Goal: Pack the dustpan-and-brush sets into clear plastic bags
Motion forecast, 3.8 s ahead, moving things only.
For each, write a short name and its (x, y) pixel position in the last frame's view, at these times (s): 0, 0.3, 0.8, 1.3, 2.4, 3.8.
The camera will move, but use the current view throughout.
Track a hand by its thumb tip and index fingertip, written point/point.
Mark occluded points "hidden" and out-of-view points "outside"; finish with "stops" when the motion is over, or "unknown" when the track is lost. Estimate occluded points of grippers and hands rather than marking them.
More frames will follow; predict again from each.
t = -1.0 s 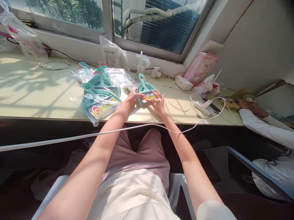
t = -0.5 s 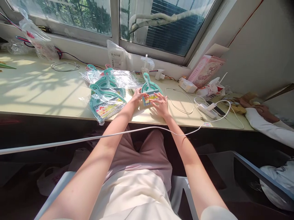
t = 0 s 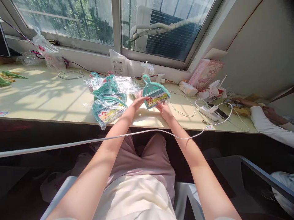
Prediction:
teal dustpan-and-brush set: (155, 94) (160, 94) (182, 105) (176, 118) (167, 104) (153, 99)
clear plastic bag: (128, 85) (128, 85) (150, 112) hidden (162, 89) (153, 94)
left hand: (152, 97)/(151, 89) (147, 92)/(146, 84) (153, 105)/(159, 106) unknown
right hand: (155, 99)/(158, 100) (161, 100)/(164, 99) (183, 113)/(186, 111) (180, 123)/(181, 121) (165, 108)/(169, 107) (155, 106)/(156, 105)

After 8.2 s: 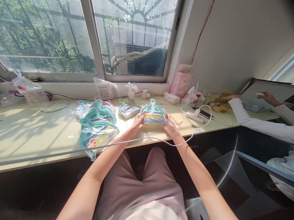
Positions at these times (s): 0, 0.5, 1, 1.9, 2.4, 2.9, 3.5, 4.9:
teal dustpan-and-brush set: (153, 114) (157, 109) (163, 110) (172, 110) stops
lime green dustpan: (129, 110) (129, 110) (129, 110) (134, 114) (137, 115) (146, 106) (146, 104) (158, 116)
lime green hand brush: (129, 111) (129, 111) (129, 111) (134, 115) (137, 116) (146, 106) (145, 105) (160, 114)
colorful label card: hidden hidden hidden hidden hidden (145, 110) (146, 111) (165, 119)
clear plastic bag: (153, 113) (157, 109) (163, 109) (172, 109) stops
clear plastic bag: (129, 109) (129, 109) (129, 109) (134, 113) (137, 114) (145, 106) (144, 104) (118, 97)
left hand: (148, 115)/(145, 111) (145, 115)/(144, 112) (126, 115)/(121, 110) unknown

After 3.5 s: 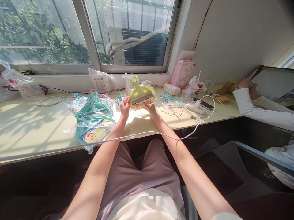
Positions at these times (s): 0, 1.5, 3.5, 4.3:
lime green dustpan: (142, 95) (155, 107) (142, 107) (140, 110)
lime green hand brush: (142, 96) (156, 106) (142, 108) (141, 109)
colorful label card: (143, 103) (164, 110) (182, 105) (183, 111)
clear plastic bag: (141, 95) (113, 89) (109, 99) (109, 99)
left hand: (131, 97)/(131, 97) (109, 96)/(110, 96) (138, 101)/(138, 102) (134, 101)/(138, 100)
right hand: (141, 103)/(147, 101) (161, 110)/(163, 107) (178, 97)/(176, 94) (140, 102)/(140, 95)

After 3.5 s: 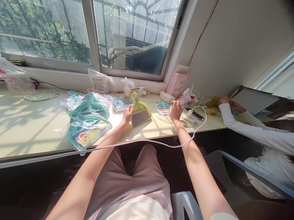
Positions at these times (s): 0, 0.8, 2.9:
lime green dustpan: (140, 112) (137, 114) (133, 110)
lime green hand brush: (140, 113) (138, 114) (148, 122)
left hand: (135, 106)/(135, 107) (132, 105)/(135, 105) (126, 106)/(127, 103)
right hand: (173, 106)/(171, 103) (138, 107)/(139, 101) (148, 113)/(148, 112)

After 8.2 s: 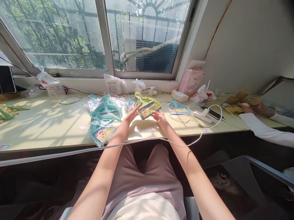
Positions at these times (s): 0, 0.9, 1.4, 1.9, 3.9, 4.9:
lime green dustpan: (147, 106) (179, 110) (174, 112) (173, 116) (157, 106) (155, 107)
lime green hand brush: (147, 106) (178, 109) (173, 111) (172, 115) (157, 106) (155, 107)
colorful label card: (150, 110) (182, 114) (177, 116) (176, 119) (159, 113) (158, 112)
clear plastic bag: (120, 103) (141, 109) (145, 122) (146, 121) (155, 103) (155, 105)
left hand: (142, 104)/(140, 101) (136, 110)/(141, 114) (147, 117)/(150, 115) (146, 116)/(147, 115) unknown
right hand: (151, 111)/(154, 111) (183, 117)/(186, 116) (179, 117)/(182, 117) (178, 121)/(180, 119) (158, 114)/(164, 116) (156, 116)/(159, 116)

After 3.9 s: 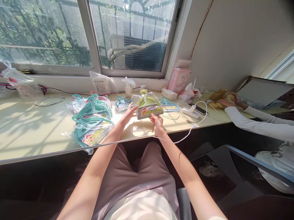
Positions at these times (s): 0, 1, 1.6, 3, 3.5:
colorful label card: (150, 111) (150, 111) (152, 109) (148, 109) (144, 110)
right hand: (149, 113)/(155, 115) (148, 115)/(150, 114) (151, 112)/(155, 113) (148, 110)/(153, 111) (147, 108)/(149, 110)

